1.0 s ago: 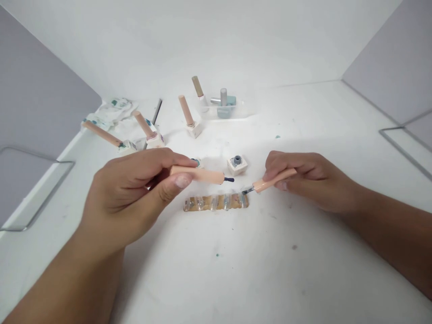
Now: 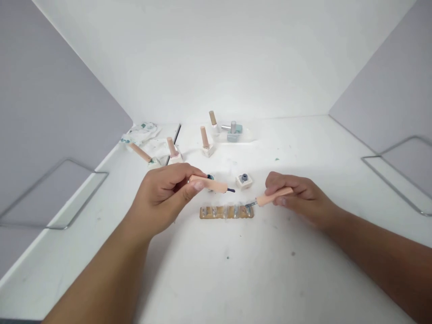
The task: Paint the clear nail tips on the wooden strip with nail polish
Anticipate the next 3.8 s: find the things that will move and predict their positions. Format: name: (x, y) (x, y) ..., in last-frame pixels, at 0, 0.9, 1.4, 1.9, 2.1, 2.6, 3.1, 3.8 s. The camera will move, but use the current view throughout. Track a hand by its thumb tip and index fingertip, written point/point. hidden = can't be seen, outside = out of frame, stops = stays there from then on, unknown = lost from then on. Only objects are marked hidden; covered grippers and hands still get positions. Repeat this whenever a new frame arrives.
peach brush cap with dark teal polish: (211, 184) (199, 171) (204, 172) (202, 171) (204, 171) (204, 171) (203, 170) (195, 165)
peach brush cap with gray-blue polish: (273, 196) (256, 146) (251, 153) (233, 168) (224, 180) (223, 182) (245, 162) (255, 154)
left hand: (201, 181)/(207, 185) (192, 167)/(186, 177) (201, 167)/(190, 179) (204, 166)/(198, 176) (207, 165)/(203, 175) (210, 161)/(207, 174) (206, 161)/(206, 172) (188, 154)/(192, 165)
right hand: (275, 199)/(269, 198) (247, 143)/(257, 153) (243, 150)/(251, 161) (234, 168)/(230, 166) (228, 185)/(219, 182) (227, 186)/(218, 183) (247, 159)/(241, 163) (254, 146)/(256, 154)

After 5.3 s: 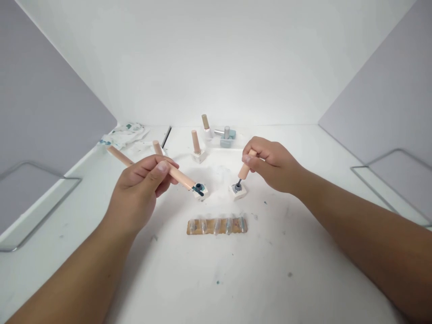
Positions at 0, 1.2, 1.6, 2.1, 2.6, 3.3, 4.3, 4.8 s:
peach brush cap with dark teal polish: (181, 177) (178, 175) (179, 178) (192, 216) (196, 214) stops
peach brush cap with gray-blue polish: (246, 166) (241, 175) (249, 172) (235, 206) (232, 207) (231, 210) stops
left hand: (168, 163)/(176, 168) (168, 162)/(176, 168) (164, 163)/(174, 170) (179, 203)/(188, 204) (183, 207)/(192, 204) (188, 205)/(193, 207) stops
right hand: (243, 157)/(251, 167) (234, 169)/(247, 180) (241, 159)/(251, 173) (236, 199)/(233, 202) (236, 203)/(231, 208) (238, 208)/(233, 214) stops

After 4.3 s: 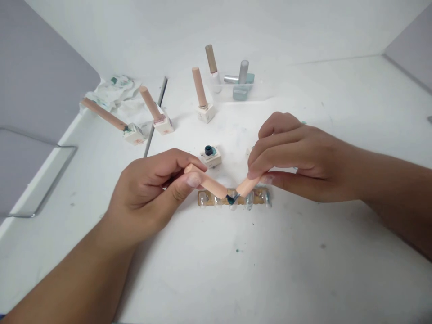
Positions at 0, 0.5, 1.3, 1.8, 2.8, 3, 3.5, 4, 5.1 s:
peach brush cap with dark teal polish: (210, 183) (211, 182) (210, 179) (208, 180) (196, 175) (195, 174) (193, 173) (179, 157) (203, 141)
peach brush cap with gray-blue polish: (252, 181) (252, 182) (252, 174) (255, 170) (262, 172) (262, 172) (257, 178) (255, 179) (256, 182)
left hand: (198, 173)/(204, 175) (199, 172)/(206, 174) (200, 171)/(206, 170) (196, 173)/(205, 171) (180, 167)/(191, 162) (181, 166)/(188, 163) (180, 163)/(190, 160) (168, 150)/(174, 150) (205, 140)/(204, 149)
right hand: (264, 175)/(254, 186) (264, 173)/(256, 185) (265, 166)/(257, 175) (262, 166)/(256, 172) (270, 167)/(267, 175) (268, 170)/(265, 178) (268, 172)/(265, 182) (265, 171)/(263, 182) (259, 185)/(261, 189)

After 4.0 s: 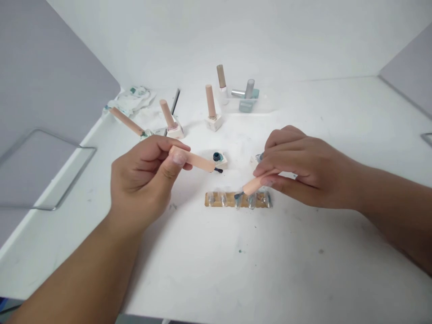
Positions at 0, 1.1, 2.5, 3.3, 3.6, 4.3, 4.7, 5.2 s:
peach brush cap with dark teal polish: (195, 160) (212, 148) (215, 145) stops
peach brush cap with gray-blue polish: (258, 183) (259, 185) (263, 188) (268, 180) (268, 182) (266, 188) (272, 183) (266, 187)
left hand: (185, 154)/(189, 154) (214, 146)/(212, 155) (189, 151)/(191, 136) (188, 152)/(190, 136) stops
right hand: (267, 177)/(265, 186) (261, 187)/(263, 192) (268, 185)/(269, 194) (271, 184)/(273, 190) (271, 184)/(272, 192) (272, 187)/(274, 197) (275, 185)/(278, 197) (271, 183)/(275, 194)

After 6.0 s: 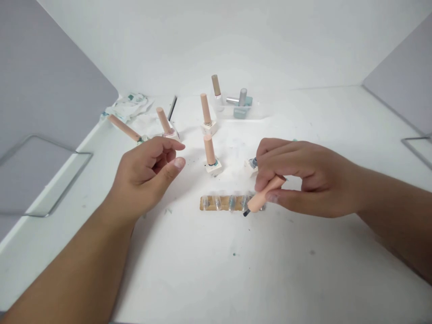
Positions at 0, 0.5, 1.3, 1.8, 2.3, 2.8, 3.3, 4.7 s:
peach brush cap with gray-blue polish: (264, 194) (266, 189) (282, 143) (282, 134) (272, 142) (262, 147) (260, 150) (253, 163)
square white bottle of gray-blue polish: (252, 167) (252, 167) (252, 167) (252, 167) (252, 167) (252, 167) (252, 167) (262, 183)
wooden strip with clear nail tips: (232, 203) (232, 203) (232, 203) (232, 203) (235, 202) (236, 203) (247, 202) (267, 205)
left hand: (179, 160)/(184, 153) (179, 160)/(183, 154) (180, 178)/(160, 191) (197, 209)/(195, 205) (205, 209)/(201, 207) (208, 210)/(204, 208) (219, 212)/(215, 208) (204, 176)/(199, 182)
right hand: (266, 191)/(277, 201) (271, 187)/(275, 196) (284, 135)/(282, 140) (286, 128)/(278, 129) (272, 140)/(272, 154) (261, 145)/(266, 155) (257, 148)/(265, 160) (251, 159)/(257, 174)

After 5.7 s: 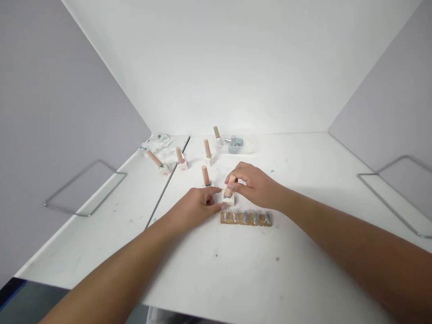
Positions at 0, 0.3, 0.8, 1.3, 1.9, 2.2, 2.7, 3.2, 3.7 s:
peach brush cap with gray-blue polish: (230, 186) (228, 188) (227, 187) (223, 193) (225, 191) (227, 188) (236, 179) (239, 177) (233, 179)
square white bottle of gray-blue polish: (228, 200) (225, 200) (212, 196) (204, 197) (202, 200) stops
left hand: (226, 204)/(223, 196) (226, 206)/(227, 196) (218, 203)/(214, 196) (205, 203)/(207, 191) (203, 206)/(208, 192) (206, 210)/(209, 194) (207, 206)/(204, 202) (201, 209)/(198, 201) (209, 177)/(209, 175)
right hand: (228, 185)/(229, 195) (227, 186)/(227, 197) (227, 186)/(224, 194) (225, 197)/(220, 197) (227, 193)/(220, 191) (228, 189)/(224, 191) (240, 170)/(235, 178) (244, 174)/(237, 175) (236, 177)/(231, 176)

